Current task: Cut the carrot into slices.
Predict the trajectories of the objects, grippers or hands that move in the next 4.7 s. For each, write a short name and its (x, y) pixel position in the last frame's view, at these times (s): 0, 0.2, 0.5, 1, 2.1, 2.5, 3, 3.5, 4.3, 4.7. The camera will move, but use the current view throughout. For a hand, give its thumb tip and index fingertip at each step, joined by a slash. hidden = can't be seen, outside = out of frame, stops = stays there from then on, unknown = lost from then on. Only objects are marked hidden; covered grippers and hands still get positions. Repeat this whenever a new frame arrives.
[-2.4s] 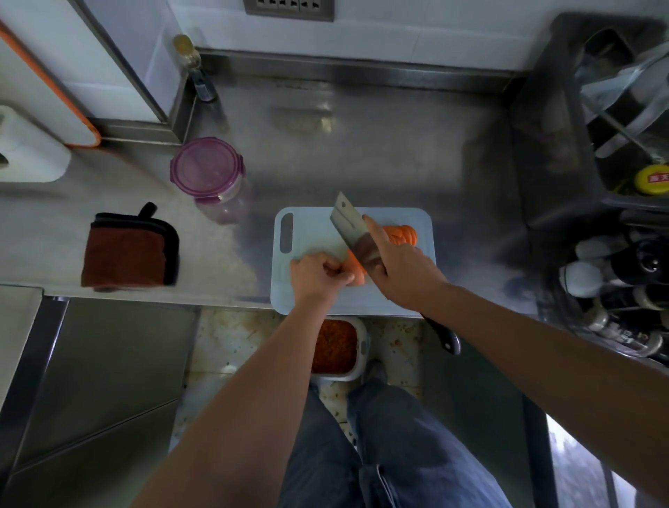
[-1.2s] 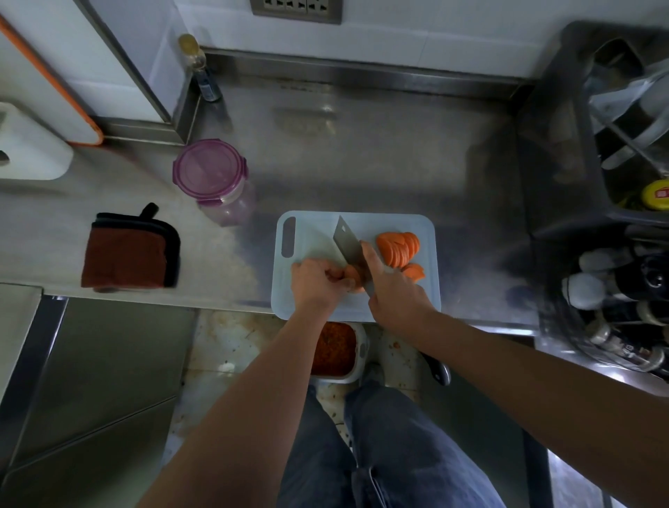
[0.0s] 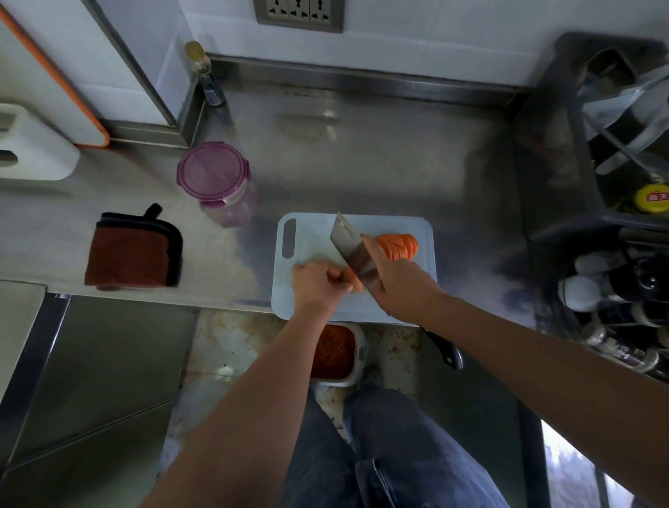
black-handled cleaver: (362, 262) (360, 262) (355, 257) (353, 255) (353, 258) (354, 251) (357, 259) (350, 257) (363, 244) (372, 251)
right hand: (371, 277)/(365, 232) (371, 280)/(361, 232) (371, 287)/(360, 236) (370, 290)/(356, 237) (368, 291)/(362, 244) (367, 280)/(364, 229) (371, 277)/(364, 229) (368, 284)/(356, 234) (372, 268)/(375, 220) (378, 269)/(381, 222)

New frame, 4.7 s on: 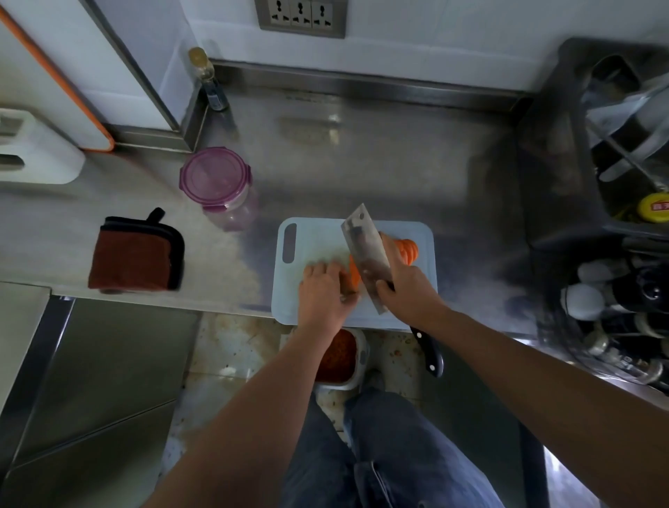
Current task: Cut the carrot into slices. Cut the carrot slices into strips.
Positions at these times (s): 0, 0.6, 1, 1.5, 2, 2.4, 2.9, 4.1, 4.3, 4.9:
black-handled cleaver: (372, 258) (340, 248) (417, 227) (413, 258) (377, 248) (372, 265) (357, 261) (369, 272) (366, 268) (369, 263)
carrot piece with stem end: (344, 281) (286, 272) (248, 267) stops
pile of carrot slices: (405, 250) (405, 250) (405, 250) (391, 255) (344, 254) (345, 254) (333, 255) stops
left hand: (358, 289)/(344, 276) (251, 266)/(244, 252) (360, 277)/(357, 241) (351, 297)/(328, 242) (340, 296)/(319, 244) (336, 300)/(318, 246) (335, 299)/(313, 241) (306, 288)/(307, 261) (308, 287)/(316, 273) (306, 277)/(300, 277)
right hand: (378, 276)/(382, 228) (345, 263)/(348, 219) (419, 243)/(425, 234) (412, 279)/(414, 267) (381, 264)/(382, 251) (374, 291)/(377, 274) (358, 284)/(361, 264) (369, 283)/(372, 271) (368, 280)/(369, 270) (379, 274)/(376, 265)

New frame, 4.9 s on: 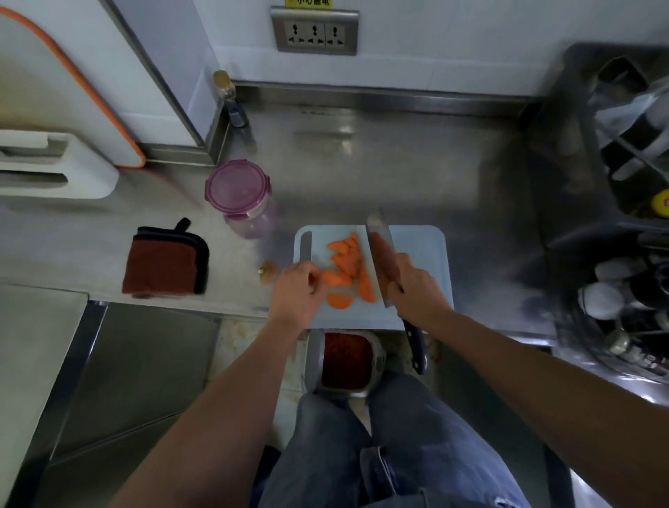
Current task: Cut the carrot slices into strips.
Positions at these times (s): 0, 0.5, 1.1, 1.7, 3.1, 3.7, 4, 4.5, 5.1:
black-handled cleaver: (384, 265) (441, 264) (424, 263) (427, 256) (412, 256) (409, 257) (403, 248) (417, 245) (405, 254)
small batch of cut carrot pieces: (329, 278) (412, 267) (413, 272) (411, 274) (411, 275) (409, 276) (403, 275) (410, 275) (407, 280)
left hand: (323, 280)/(317, 280) (415, 261)/(407, 271) (409, 272)/(404, 283) (408, 272)/(405, 281) (407, 274)/(404, 279) stops
right hand: (393, 275)/(390, 267) (448, 275)/(446, 262) (433, 282)/(429, 269) (441, 267)/(438, 261) (428, 287)/(424, 268) (426, 287)/(419, 266) (419, 272)/(415, 257) (430, 261)/(428, 253) (427, 284)/(418, 263)

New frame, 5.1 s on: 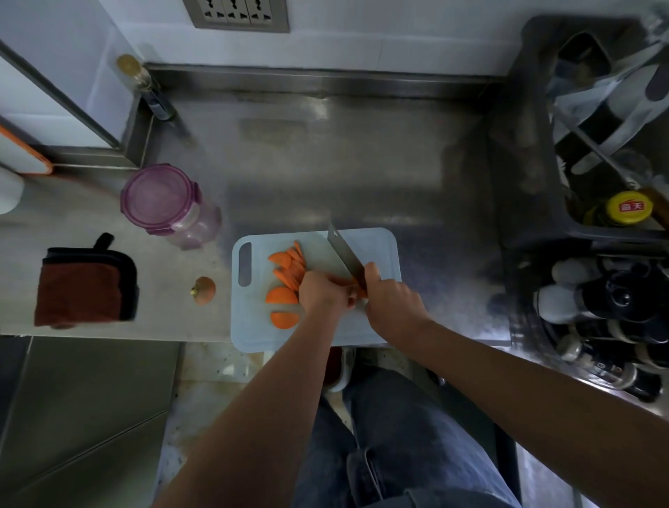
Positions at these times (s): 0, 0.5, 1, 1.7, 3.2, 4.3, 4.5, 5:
black-handled cleaver: (353, 264) (369, 249) (407, 252) (380, 262) (377, 259) (371, 258) (369, 266) (364, 268)
left hand: (359, 289)/(354, 296) (359, 286)/(355, 295) (356, 286)/(373, 266) (357, 290)/(359, 283) (366, 287)/(362, 277) (364, 287)/(360, 280) (358, 284)/(357, 282) (356, 289)/(355, 288)
right hand: (376, 296)/(368, 274) (381, 269)/(382, 259) (413, 269)/(415, 258) (395, 292)/(394, 277) (391, 282)/(390, 269) (386, 283)/(384, 271) (384, 293)/(382, 269) (380, 302)/(379, 276)

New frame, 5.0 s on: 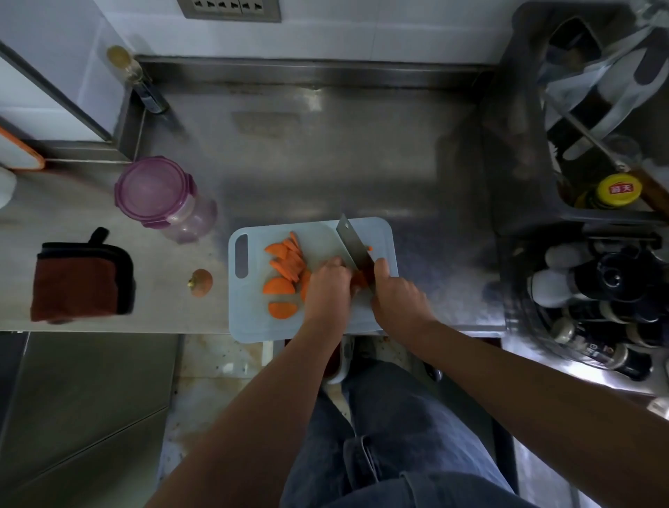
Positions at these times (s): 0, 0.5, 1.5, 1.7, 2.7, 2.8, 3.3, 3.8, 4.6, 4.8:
black-handled cleaver: (361, 257) (366, 249) (361, 248) (357, 259) (355, 254) (352, 257) (348, 257) (368, 251) (371, 300) (378, 283)
small batch of cut carrot pieces: (359, 280) (361, 294) (355, 293) (352, 295) (344, 292) (340, 292) (337, 285) (350, 298) stops
left hand: (353, 278)/(352, 278) (354, 275)/(351, 270) (347, 276)/(347, 272) (347, 272)/(350, 277) (343, 278)/(344, 277) (344, 274)/(346, 277) (335, 276)/(340, 277) (342, 288)/(335, 266) (337, 306)/(298, 246) (340, 307)/(294, 241)
right hand: (377, 291)/(375, 265) (380, 272)/(379, 260) (375, 272)/(375, 262) (371, 284)/(369, 256) (367, 277)/(368, 256) (367, 282)/(368, 251) (364, 290)/(363, 257) (378, 267)/(380, 257) (388, 312)/(383, 291) (394, 298)/(391, 283)

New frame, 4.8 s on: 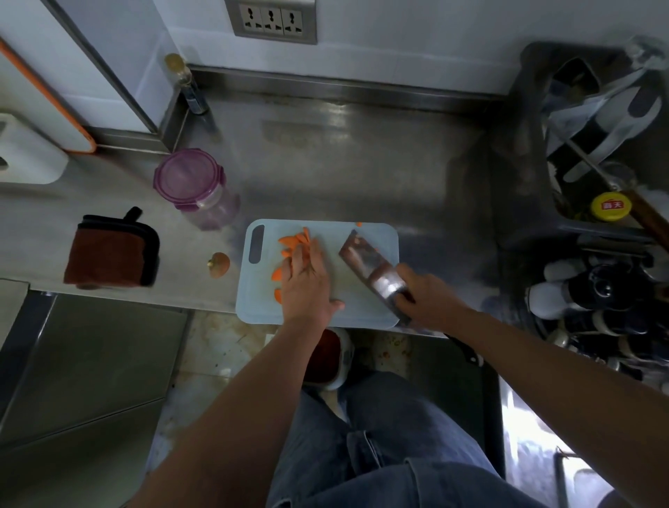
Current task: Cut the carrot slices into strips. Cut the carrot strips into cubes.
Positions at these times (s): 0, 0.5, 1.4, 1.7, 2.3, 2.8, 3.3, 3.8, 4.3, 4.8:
black-handled cleaver: (383, 279) (385, 240) (387, 236) (398, 277) (388, 249) (375, 245) (348, 245) (346, 249) (347, 249) (350, 252)
left hand: (345, 299)/(309, 232) (349, 296)/(330, 244) (343, 292)/(326, 244) (338, 293)/(316, 242) (337, 293)/(313, 233) (334, 282)/(319, 239) (276, 278)/(273, 262) (277, 278)/(276, 263) (283, 280)/(278, 265) (294, 280)/(281, 271)
right hand: (396, 294)/(394, 280) (399, 256)/(396, 243) (401, 242)/(399, 238) (417, 283)/(422, 284) (409, 251)/(409, 248) (393, 255)/(395, 257) (354, 255)/(356, 237) (354, 260)/(356, 254) stops

